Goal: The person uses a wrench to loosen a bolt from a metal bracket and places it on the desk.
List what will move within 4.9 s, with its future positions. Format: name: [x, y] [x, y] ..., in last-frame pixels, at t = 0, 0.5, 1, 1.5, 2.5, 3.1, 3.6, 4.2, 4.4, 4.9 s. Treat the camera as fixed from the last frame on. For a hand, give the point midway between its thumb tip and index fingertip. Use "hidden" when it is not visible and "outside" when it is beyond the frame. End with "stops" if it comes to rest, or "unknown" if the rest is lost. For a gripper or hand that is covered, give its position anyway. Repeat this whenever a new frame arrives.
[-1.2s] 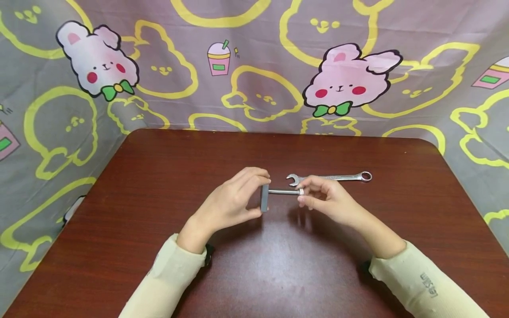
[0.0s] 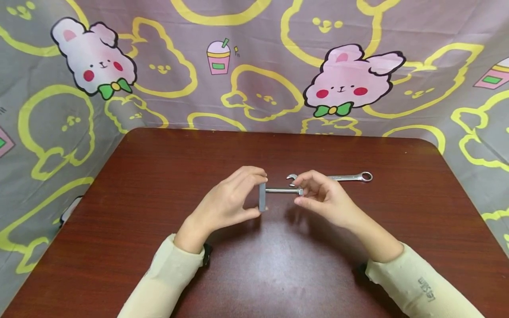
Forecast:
silver hex bolt: [284, 191] [284, 191] [283, 190] [282, 195] [281, 192] [281, 192] [281, 194] [279, 200] stops
left hand: [263, 195] [264, 195] [264, 196] [263, 198] [261, 195] [261, 195] [262, 197] [259, 203] stops
right hand: [296, 194] [297, 193] [295, 193] [295, 200] [297, 198] [293, 196] [295, 197] [292, 204] stops

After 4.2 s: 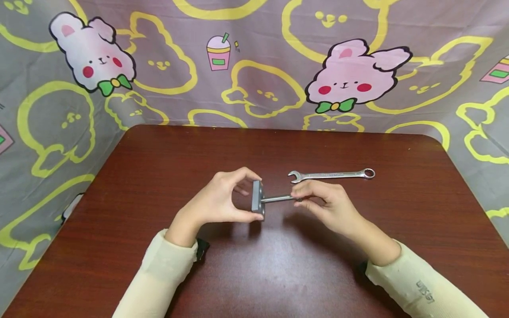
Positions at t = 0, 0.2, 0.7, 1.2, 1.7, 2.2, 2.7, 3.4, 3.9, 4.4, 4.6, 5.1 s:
gray metal bracket with holes: [258, 199] [256, 200] [257, 198] [257, 194] [257, 195] [256, 194] [256, 192] [252, 188] [244, 179] [239, 178] stops
silver hex bolt: [280, 199] [278, 201] [281, 199] [281, 195] [279, 195] [278, 194] [280, 191] [282, 190] [276, 186] [269, 180] [268, 181] [263, 183]
left hand: [260, 201] [259, 203] [259, 201] [260, 197] [260, 196] [259, 195] [259, 194] [255, 190] [245, 181] [239, 177] [237, 177] [234, 176]
right hand: [294, 202] [292, 205] [293, 201] [292, 200] [293, 194] [290, 195] [292, 194] [295, 192] [286, 186] [278, 179] [275, 180] [270, 181]

